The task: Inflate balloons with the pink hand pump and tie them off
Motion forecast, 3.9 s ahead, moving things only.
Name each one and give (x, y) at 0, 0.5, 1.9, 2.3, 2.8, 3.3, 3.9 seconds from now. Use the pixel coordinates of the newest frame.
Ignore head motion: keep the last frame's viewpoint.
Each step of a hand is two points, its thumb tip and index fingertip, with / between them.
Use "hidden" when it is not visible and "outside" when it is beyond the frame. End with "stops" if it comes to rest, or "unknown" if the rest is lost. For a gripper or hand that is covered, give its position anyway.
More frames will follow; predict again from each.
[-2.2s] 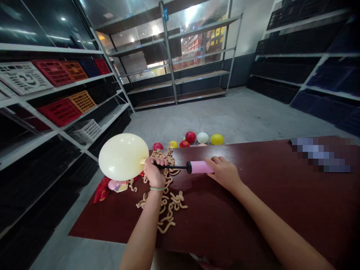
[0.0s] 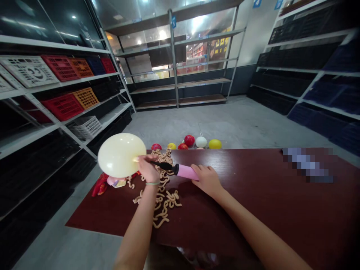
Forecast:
pale yellow balloon: (121, 154) (114, 156) (170, 141) (180, 142) (184, 142) (185, 146) (198, 152)
pink hand pump: (183, 171) (183, 173) (183, 185) stops
left hand: (141, 156)/(145, 158) (132, 154)/(138, 160) (173, 166)/(172, 169) (171, 165)/(171, 167) (166, 159)/(169, 167) (171, 164)/(171, 166) (174, 166)/(175, 168)
right hand: (195, 177)/(192, 167) (193, 178)/(192, 166) (179, 163)/(161, 159) (176, 164)/(164, 158) (174, 156)/(171, 156) (177, 166)/(166, 163) (182, 200)/(182, 202)

